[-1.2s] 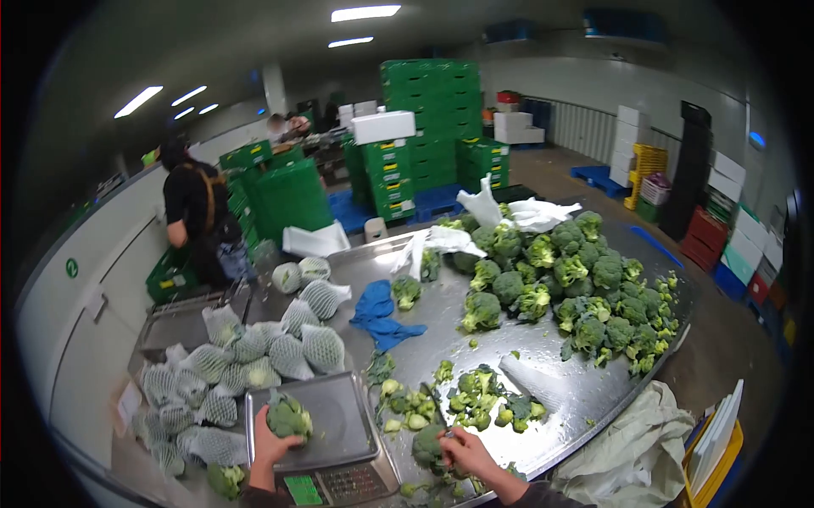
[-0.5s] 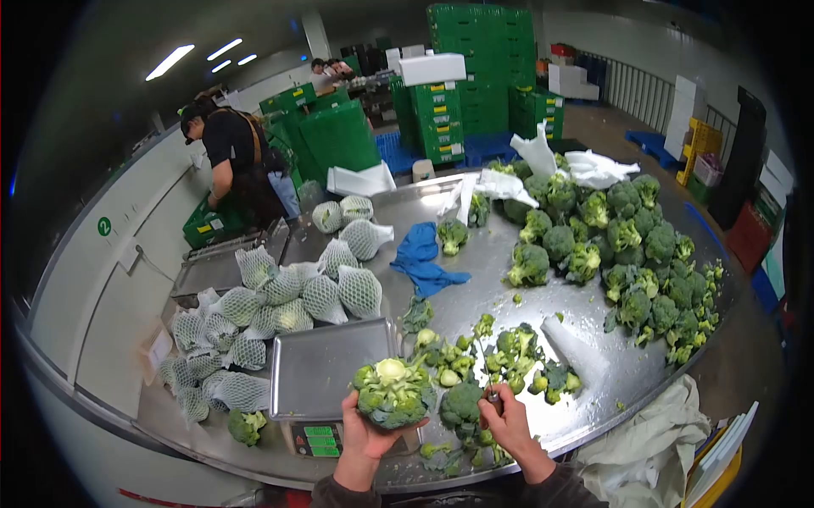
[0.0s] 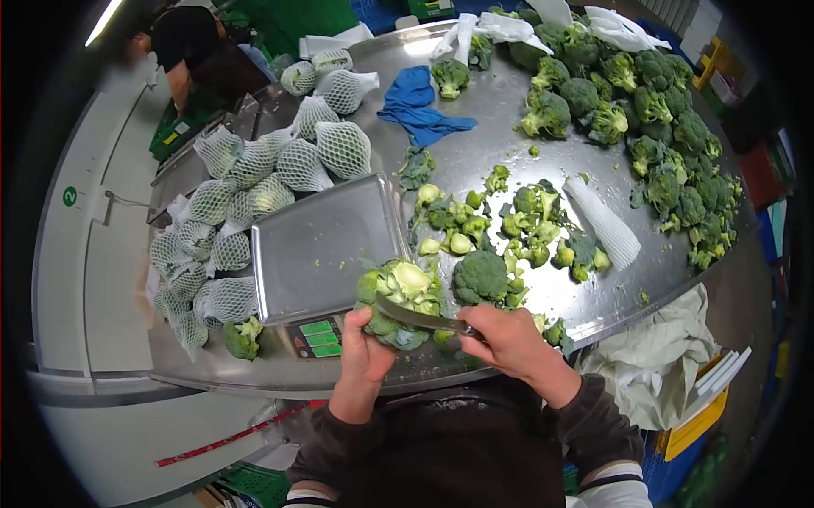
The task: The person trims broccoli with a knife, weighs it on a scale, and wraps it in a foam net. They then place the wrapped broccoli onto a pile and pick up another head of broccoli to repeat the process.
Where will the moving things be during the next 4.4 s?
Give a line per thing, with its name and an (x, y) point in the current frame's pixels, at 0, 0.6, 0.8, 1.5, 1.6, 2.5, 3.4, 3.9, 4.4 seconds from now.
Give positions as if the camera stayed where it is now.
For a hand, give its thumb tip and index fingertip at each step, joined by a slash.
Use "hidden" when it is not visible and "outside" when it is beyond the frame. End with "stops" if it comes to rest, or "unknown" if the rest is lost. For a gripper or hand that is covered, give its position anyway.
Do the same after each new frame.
broccoli head: (399, 304) (421, 312) (424, 308) (387, 295) (387, 294) (429, 295) (388, 267) (409, 301) (418, 310)
knife with wooden handle: (435, 321) (459, 301) (464, 298) (531, 307) (529, 311) (527, 303) (540, 278) (497, 308) (510, 312)
left hand: (362, 308)/(390, 284) (392, 328)/(406, 294) (393, 317)/(416, 292) (377, 346)/(350, 269) (382, 347)/(347, 265) (430, 347)/(414, 294) (375, 290)/(370, 244) (381, 298)/(396, 279) (403, 314)/(411, 279)
right hand: (464, 337)/(469, 319) (475, 324)/(489, 306) (478, 321)/(492, 303) (505, 323)/(518, 318) (504, 330)/(518, 324) (510, 327)/(512, 325) (526, 285)/(539, 280) (511, 314)/(527, 297) (518, 322)/(530, 303)

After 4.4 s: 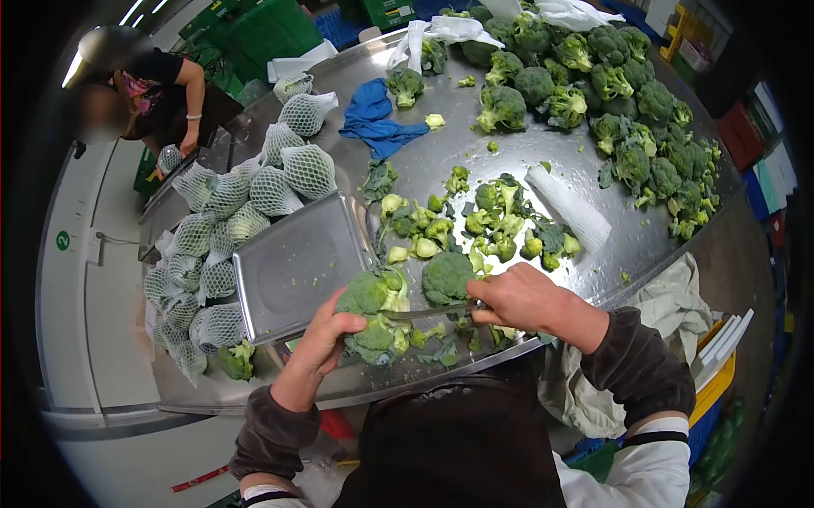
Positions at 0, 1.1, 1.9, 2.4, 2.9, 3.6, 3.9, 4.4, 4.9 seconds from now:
broccoli head: (374, 316) (379, 294) (405, 315) (275, 276) (321, 276) stops
knife with wooden handle: (445, 310) (470, 299) (465, 218) (527, 274) (523, 292) stops
white foam net sleeve: (568, 210) (568, 210) (568, 210) (568, 210) (564, 201) (444, 313) (451, 300) (412, 311) (354, 329)
left hand: (360, 320)/(369, 287) (359, 329)/(360, 262) (392, 341)/(391, 278) (282, 297)/(255, 251) (319, 309)/(289, 256) (453, 287)/(454, 278) (408, 279)/(422, 264) (326, 295)/(333, 293) (302, 326)/(298, 326)
right hand: (476, 318)/(486, 298) (483, 311)/(497, 303) (442, 263)/(441, 260) (522, 281)/(534, 276) (589, 222)/(601, 209) (457, 255)/(459, 229) (438, 250)/(425, 242) (412, 277)/(391, 281) (370, 303)/(368, 294)

